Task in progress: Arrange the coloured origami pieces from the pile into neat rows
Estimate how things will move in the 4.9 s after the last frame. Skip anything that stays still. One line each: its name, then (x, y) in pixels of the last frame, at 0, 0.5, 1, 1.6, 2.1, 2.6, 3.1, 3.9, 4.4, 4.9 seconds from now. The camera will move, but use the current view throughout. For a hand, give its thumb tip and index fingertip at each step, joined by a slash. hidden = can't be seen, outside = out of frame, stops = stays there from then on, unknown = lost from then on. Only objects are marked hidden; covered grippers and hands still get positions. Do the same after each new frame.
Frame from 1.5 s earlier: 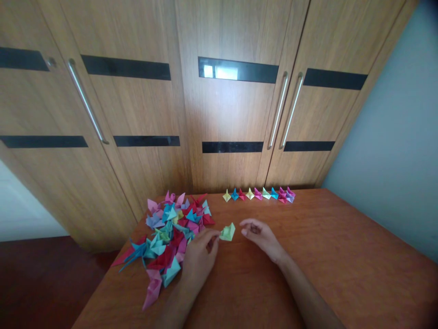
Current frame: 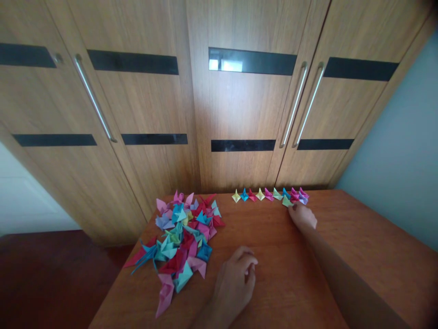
pink origami crane: (165, 294) (165, 294) (165, 294) (164, 294) (168, 289) (190, 260) (257, 231) (280, 213) (279, 203) (278, 202)
left hand: (250, 268)/(260, 268) (250, 270)/(261, 270) (244, 261)/(254, 257) (171, 290)/(168, 274) (164, 303)/(165, 304) (186, 269)/(184, 264) (247, 236)/(252, 236) (260, 257)/(267, 252) (273, 274)/(282, 271) (275, 277)/(283, 275)
right hand: (291, 207)/(293, 209) (289, 206)/(291, 206) (278, 218)/(279, 220) (270, 226)/(269, 227) (270, 226)/(270, 228) (270, 224)/(269, 225) (272, 226)/(267, 224) (284, 214)/(282, 215) (282, 208)/(284, 209) (281, 207)/(284, 207)

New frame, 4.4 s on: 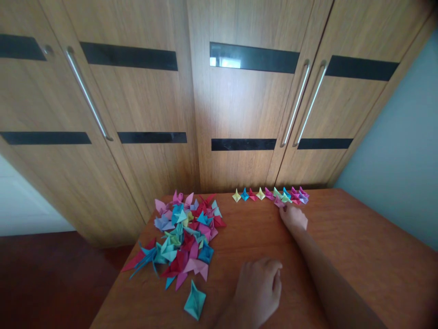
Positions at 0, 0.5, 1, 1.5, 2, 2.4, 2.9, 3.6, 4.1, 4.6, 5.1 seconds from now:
mint origami crane: (195, 301) (195, 301) (195, 301) (195, 301) (199, 302) (210, 295) (257, 247) hidden hidden (271, 201) (271, 201)
left hand: (276, 275)/(285, 272) (279, 278)/(287, 276) (273, 271)/(281, 267) (195, 277)/(214, 273) (186, 306)/(204, 293) (205, 313)/(210, 310) (252, 259)/(258, 255) (270, 204)/(270, 209) (273, 202)/(273, 204) (271, 212)/(273, 214) (213, 246)/(218, 241)
right hand: (282, 207)/(284, 209) (281, 206)/(284, 207) (275, 216)/(278, 220) (272, 221)/(273, 225) (271, 220)/(273, 225) (271, 221)/(273, 225) (271, 221)/(273, 225) (276, 217)/(276, 221) (276, 217)/(276, 221) (275, 217)/(276, 221) (268, 223)/(270, 227)

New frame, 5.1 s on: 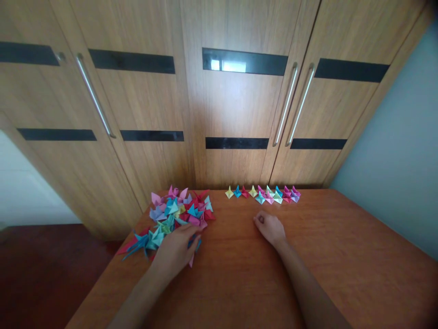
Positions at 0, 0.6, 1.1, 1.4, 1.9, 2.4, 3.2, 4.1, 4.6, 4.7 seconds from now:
light pink origami crane: (190, 260) (190, 260) (191, 241) (217, 224) (237, 228) (244, 230) (246, 220) (249, 205) (251, 198) (251, 198)
left hand: (198, 235)/(204, 231) (178, 257)/(187, 251) (185, 247)/(187, 237) (215, 226)/(218, 225) (235, 226)/(236, 224) (236, 240)/(243, 235) (247, 227)/(251, 228) (255, 199)/(256, 202) (252, 207)/(254, 206) (232, 214)/(235, 211)
right hand: (256, 218)/(258, 222) (256, 219)/(258, 222) (255, 219)/(255, 222) (242, 223)/(240, 220) (242, 222)/(238, 219) (245, 219)/(242, 221) (254, 212)/(251, 215) (259, 214)/(259, 218) stops

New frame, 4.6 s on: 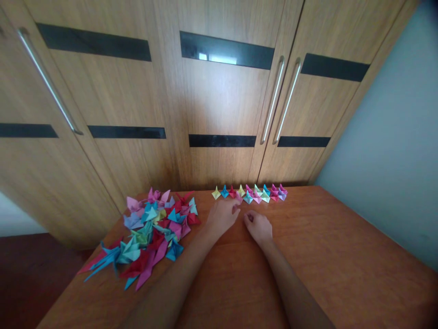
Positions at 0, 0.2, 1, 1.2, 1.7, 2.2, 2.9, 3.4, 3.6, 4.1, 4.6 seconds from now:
blue origami crane: (176, 217) (176, 217) (183, 215) (207, 220) (222, 226) (224, 231) (227, 205) (231, 201) stops
left hand: (239, 210)/(241, 208) (217, 219)/(220, 215) (176, 213)/(179, 211) (197, 220)/(199, 217) (216, 232)/(216, 232) (217, 239)/(220, 232) (223, 208)/(228, 209) (229, 201)/(232, 205) (230, 201)/(233, 203) (210, 208)/(215, 207) (172, 248)/(176, 242)
right hand: (246, 216)/(245, 220) (246, 216)/(245, 221) (243, 216)/(242, 219) (233, 219)/(229, 215) (231, 223)/(227, 221) (231, 224)/(228, 226) (242, 213)/(240, 214) (239, 215)/(236, 216) stops

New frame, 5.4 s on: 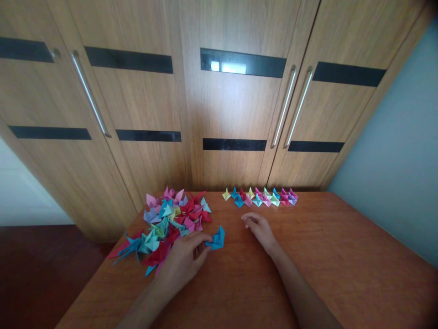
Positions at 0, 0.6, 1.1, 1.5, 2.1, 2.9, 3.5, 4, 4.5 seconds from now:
dark blue origami crane: (217, 239) (227, 236) (229, 236) (233, 236) (230, 204) stops
left hand: (206, 247)/(212, 244) (217, 242)/(225, 239) (220, 242)/(228, 237) (226, 239)/(229, 233) (227, 207)/(229, 207) (229, 203)/(230, 202) (231, 203)/(232, 201) (213, 218)/(215, 216) (149, 265)/(153, 255)
right hand: (244, 218)/(241, 219) (235, 227)/(231, 226) (234, 227)/(233, 227) (238, 225)/(236, 228) (245, 218)/(242, 220) (244, 219)/(240, 220) stops

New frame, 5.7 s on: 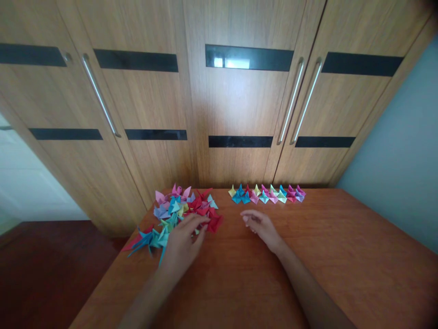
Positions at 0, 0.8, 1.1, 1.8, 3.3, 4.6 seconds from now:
red origami crane: (214, 223) (242, 216) (236, 208) (236, 205) stops
red origami crane: hidden hidden hidden hidden (188, 215) (239, 232)
left hand: (205, 226)/(210, 224) (237, 219)/(240, 218) (235, 210)/(235, 211) (236, 206)/(235, 208) (185, 215)/(186, 213) (232, 234)/(237, 234)
right hand: (246, 217)/(242, 216) (253, 212)/(248, 213) (254, 213)/(250, 214) (253, 214)/(250, 215) (254, 215)/(249, 217) (248, 220)/(244, 220)

